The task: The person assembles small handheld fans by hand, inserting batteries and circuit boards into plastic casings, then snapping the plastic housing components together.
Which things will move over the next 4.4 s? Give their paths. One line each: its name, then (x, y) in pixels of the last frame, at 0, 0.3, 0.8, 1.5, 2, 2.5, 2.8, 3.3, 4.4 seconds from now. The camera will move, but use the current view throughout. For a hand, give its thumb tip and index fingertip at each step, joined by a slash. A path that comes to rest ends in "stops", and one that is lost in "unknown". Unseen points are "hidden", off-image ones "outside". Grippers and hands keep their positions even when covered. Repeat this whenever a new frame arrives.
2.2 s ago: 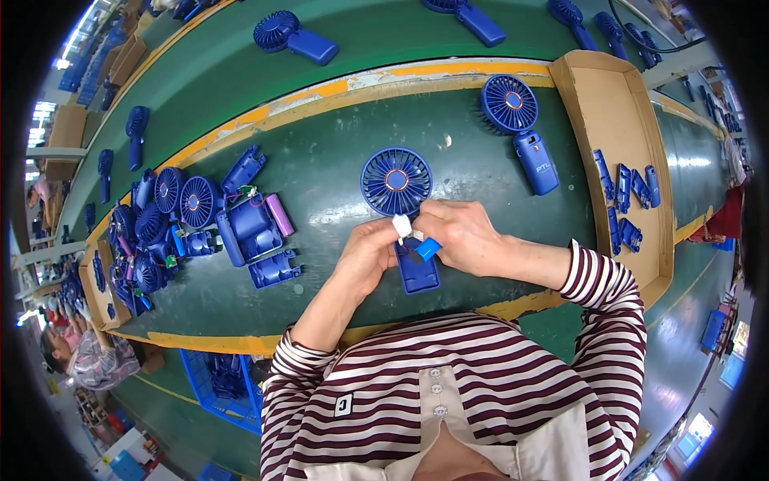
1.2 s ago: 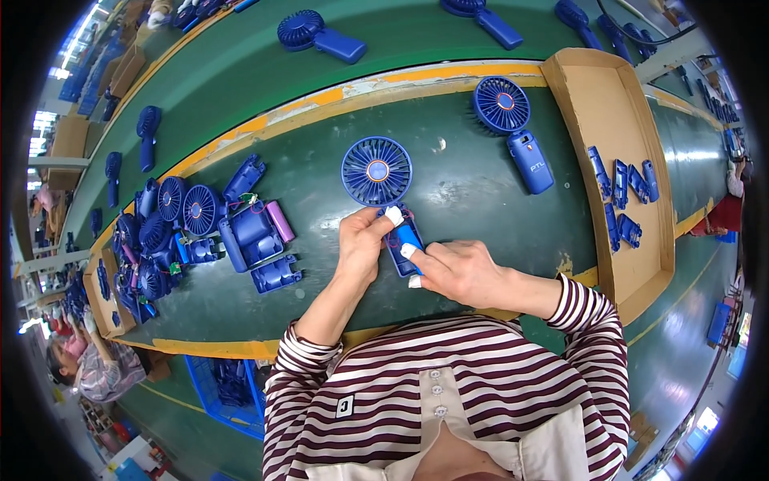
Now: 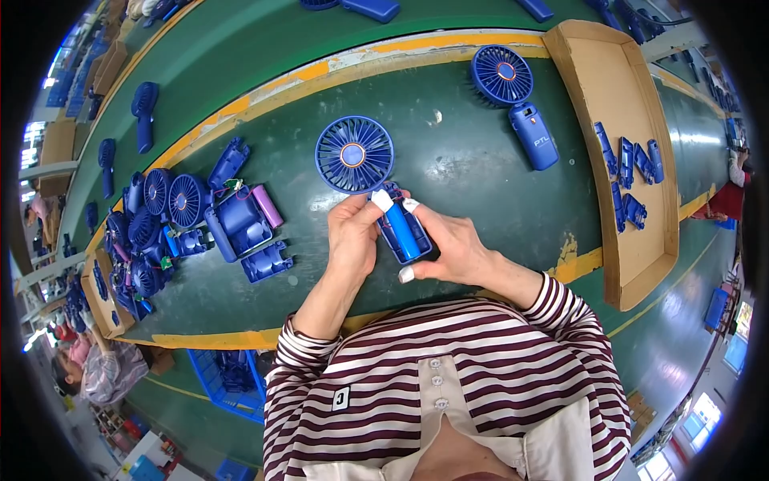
blue handheld fan: (368, 180) (367, 181) (364, 184) (362, 185) (385, 187) (358, 159) (352, 182) (375, 186) (387, 183)
blue cylindrical battery: (400, 231) (401, 231) (403, 232) (405, 232) (404, 248) (401, 211) (389, 232) (396, 234) hidden
blue handle cover with logo: (655, 160) (655, 160) (655, 160) (655, 160) (655, 160) (655, 160) (655, 160) (647, 158) (431, 254)
left hand: (384, 198)/(394, 189) (382, 201)/(390, 188) (382, 201)/(390, 189) (385, 203)/(389, 190) (392, 209)/(399, 203) (370, 189)/(373, 182) (368, 200)/(374, 187) (381, 205)/(390, 196) (383, 196)/(399, 198)
right hand: (407, 269)/(410, 200) (408, 267)/(411, 196) (416, 262)/(414, 199) (429, 226)/(433, 167) (431, 250)/(413, 228) (398, 248)/(413, 177) (399, 221)/(409, 176) (655, 178)/(655, 165) (450, 279)/(448, 222)

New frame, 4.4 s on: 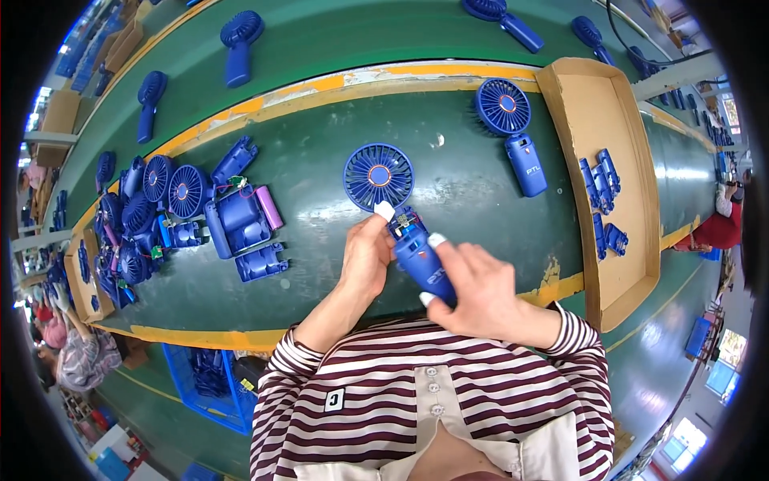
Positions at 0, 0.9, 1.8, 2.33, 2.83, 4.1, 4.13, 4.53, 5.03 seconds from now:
blue handheld fan: (387, 198) (386, 196) (370, 196) (373, 199) (384, 201) (377, 191) (377, 191) (379, 188) (397, 187)
blue handle cover with logo: (424, 267) (407, 243) (401, 238) (401, 240) (411, 239) (411, 231) (410, 231) (401, 227) (422, 231)
left hand: (382, 210)/(396, 214) (394, 209)/(407, 212) (385, 208)/(396, 208) (386, 210)/(397, 210) (402, 216)/(409, 209) (370, 197)/(391, 200) (370, 196)/(392, 200) (369, 189)/(394, 195) (411, 199)/(418, 199)
right hand: (441, 291)/(444, 237) (415, 260)/(422, 228) (406, 250)/(411, 257) (400, 253)/(403, 265) (391, 251)/(403, 239) (420, 254)/(429, 208) (419, 254)/(428, 207) (407, 249)/(414, 206) (410, 245)/(423, 205)

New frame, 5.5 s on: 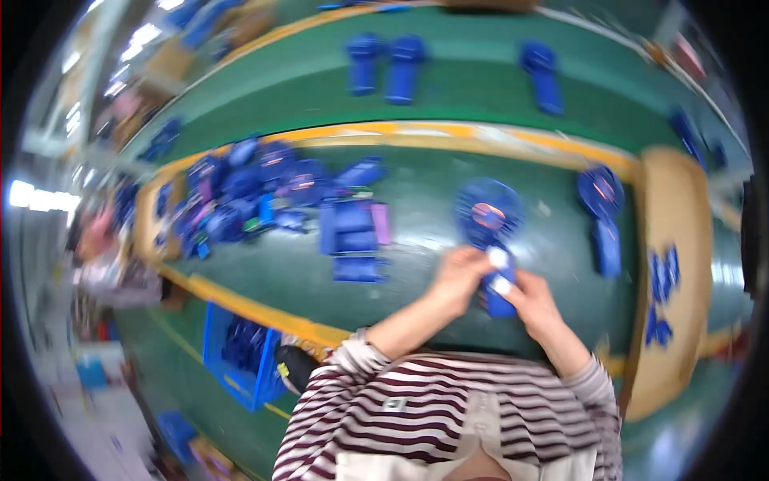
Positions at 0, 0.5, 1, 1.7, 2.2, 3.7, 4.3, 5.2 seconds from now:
blue handheld fan: (493, 237) (470, 240) (449, 240) (457, 235) (470, 247) (469, 232) (483, 224) (512, 218)
blue handle cover with logo: (499, 289) (493, 287) (494, 286) (489, 281) (487, 290) (499, 271) (505, 266) (529, 263)
left hand: (496, 260)/(499, 256) (494, 260)/(499, 252) (478, 276)/(492, 252) (486, 257)/(493, 248) (483, 255)/(491, 262) (498, 261)/(509, 243) (509, 260)/(511, 235) (476, 213)/(519, 226)
right hand: (496, 283)/(489, 280) (491, 287)/(487, 291) (481, 304)/(504, 300) (476, 300)/(484, 296) (485, 284)/(474, 294) (480, 286)/(499, 272) (495, 282)/(495, 262) (540, 262)/(508, 261)

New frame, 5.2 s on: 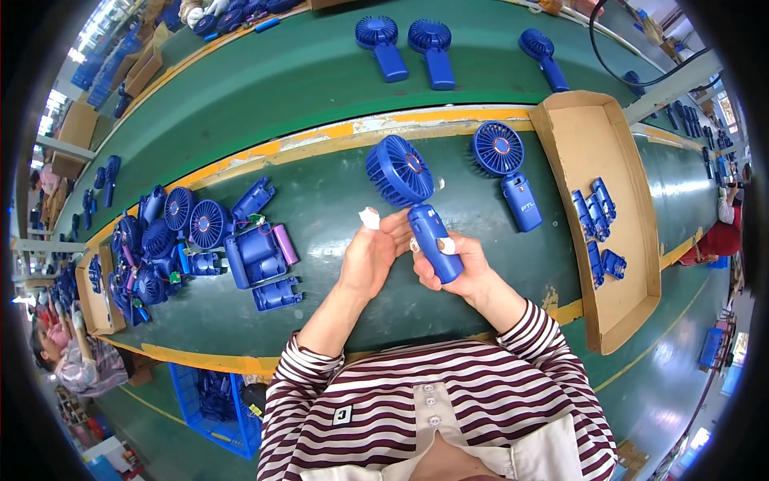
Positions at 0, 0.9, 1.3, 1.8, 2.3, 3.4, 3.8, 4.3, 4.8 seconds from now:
blue handheld fan: (413, 202) (328, 65) (348, 61) stops
round blue fan head: (208, 224) (208, 224) (202, 225) (155, 219) (388, 232) (427, 218) (428, 206) (419, 200) (403, 181)
purple cylindrical battery: (285, 244) (285, 244) (285, 244) (207, 264) (441, 322) (459, 317) (449, 314) (445, 308) (433, 294)
blue handle casing shell: (252, 200) (252, 200) (252, 200) (252, 200) (252, 200) (266, 193) (373, 247) (376, 268) (335, 221)
small green circuit board: (257, 220) (257, 220) (257, 220) hidden hidden (436, 284) (424, 275) (420, 268) (408, 247)
left hand: (364, 210)/(418, 209) (332, 101)/(314, 85) (229, 211)/(190, 209) (192, 210)/(140, 195) (403, 256)/(389, 198) (259, 207)/(256, 195) (374, 252)/(381, 237) (388, 261)/(392, 239) (349, 222)/(334, 201)
right hand: (446, 239)/(414, 247) (398, 248)/(391, 237) (389, 244)/(382, 235) (389, 247)/(382, 235) (376, 243)/(385, 194) (440, 220)/(430, 200) (443, 209)/(438, 183) (432, 202)/(428, 175) (411, 180)/(406, 161)

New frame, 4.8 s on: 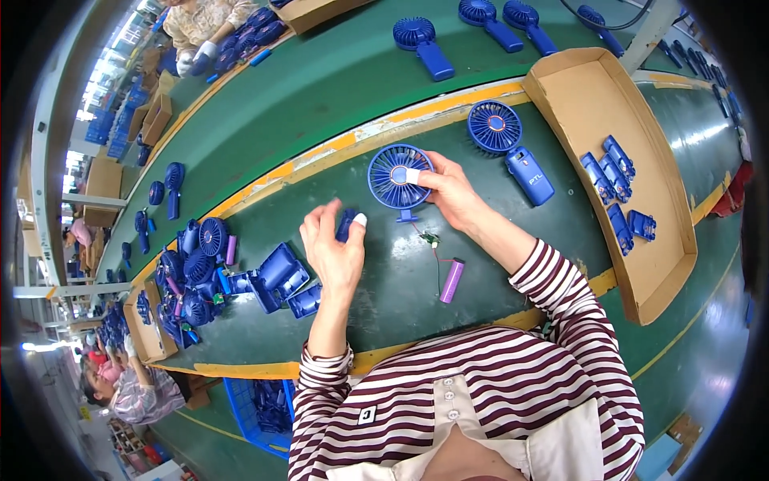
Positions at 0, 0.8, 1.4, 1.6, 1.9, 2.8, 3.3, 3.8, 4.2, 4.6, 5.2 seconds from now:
round blue fan head: (400, 177) (369, 189) (368, 187) (368, 187) (373, 184) (396, 188) (398, 191) (400, 192) (364, 180) (371, 176) (363, 163)
purple cylindrical battery: (452, 281) (433, 278) (429, 270) (430, 269) (432, 266) (434, 250) (434, 250) (436, 251) (429, 255) (454, 272) (454, 243)
blue handle casing shell: (347, 226) (339, 243) (339, 243) (339, 243) (339, 243) (377, 250) (393, 260) (386, 254) (374, 250) (371, 249) (380, 245)
small green circuit board: (429, 239) hidden hidden hidden hidden (424, 228) (424, 232) (427, 230) (402, 229) (402, 248) (405, 246)
left hand: (360, 225)/(342, 208) (383, 221)/(392, 229) (378, 219)/(389, 223) (379, 219)/(390, 222) (380, 220)/(391, 223) (384, 245)/(388, 233) (398, 249)/(404, 229) (400, 235)/(401, 227) (373, 219)/(378, 225) (374, 217)/(383, 221) (370, 211)/(385, 210)
right hand: (407, 175)/(403, 157) (413, 222)/(412, 217) (408, 223)/(404, 220) (404, 222)/(407, 221) (408, 221)/(411, 218) (407, 203)/(404, 175) (411, 205)/(403, 176) (412, 206)/(406, 174) (407, 234)/(400, 209) (414, 240)/(409, 256) (450, 221)/(415, 237)

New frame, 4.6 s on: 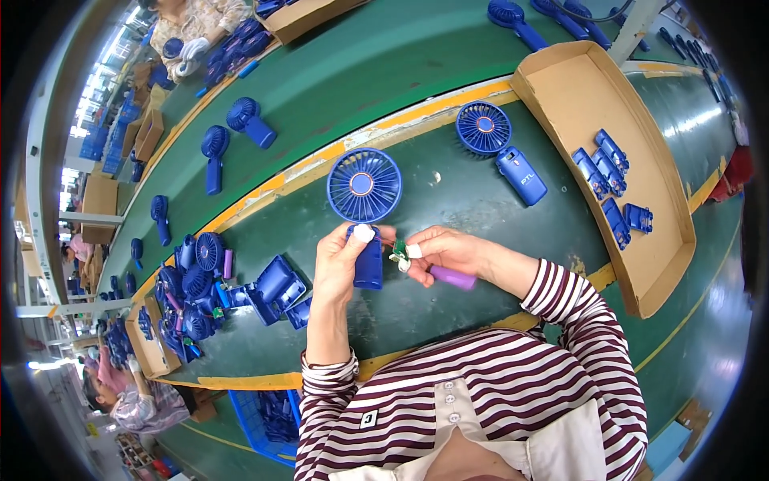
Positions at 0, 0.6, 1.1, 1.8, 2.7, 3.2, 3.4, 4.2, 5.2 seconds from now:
round blue fan head: (364, 185) (355, 174) (407, 205) (431, 221) (390, 202) (388, 210) stops
purple cylindrical battery: (452, 277) (447, 250) (437, 297) (446, 308) (432, 247) (432, 238) (434, 238) (428, 273) (425, 260)
blue handle casing shell: (367, 259) (374, 256) (384, 278) (399, 286) (418, 272) (416, 274) (416, 274) (421, 282) (422, 277)
small green circuit board: (400, 254) (393, 257) (402, 282) (419, 289) (405, 244) (407, 243) (408, 243) (408, 256) hidden
left hand: (368, 226)/(378, 229) (363, 222)/(378, 220) (394, 233)/(403, 243) (418, 253)/(423, 260) (388, 234)/(404, 230) (388, 243)/(411, 232) (387, 241)/(410, 233) (391, 251)/(406, 243) (412, 251)/(419, 246)
right hand: (410, 248)/(405, 263) (446, 227)/(411, 245) (429, 275)/(414, 265) (445, 290)/(439, 283) (428, 247)/(420, 238) (427, 249)/(416, 237) (427, 247)/(418, 239) (434, 258)/(425, 250) (431, 252)/(422, 245)

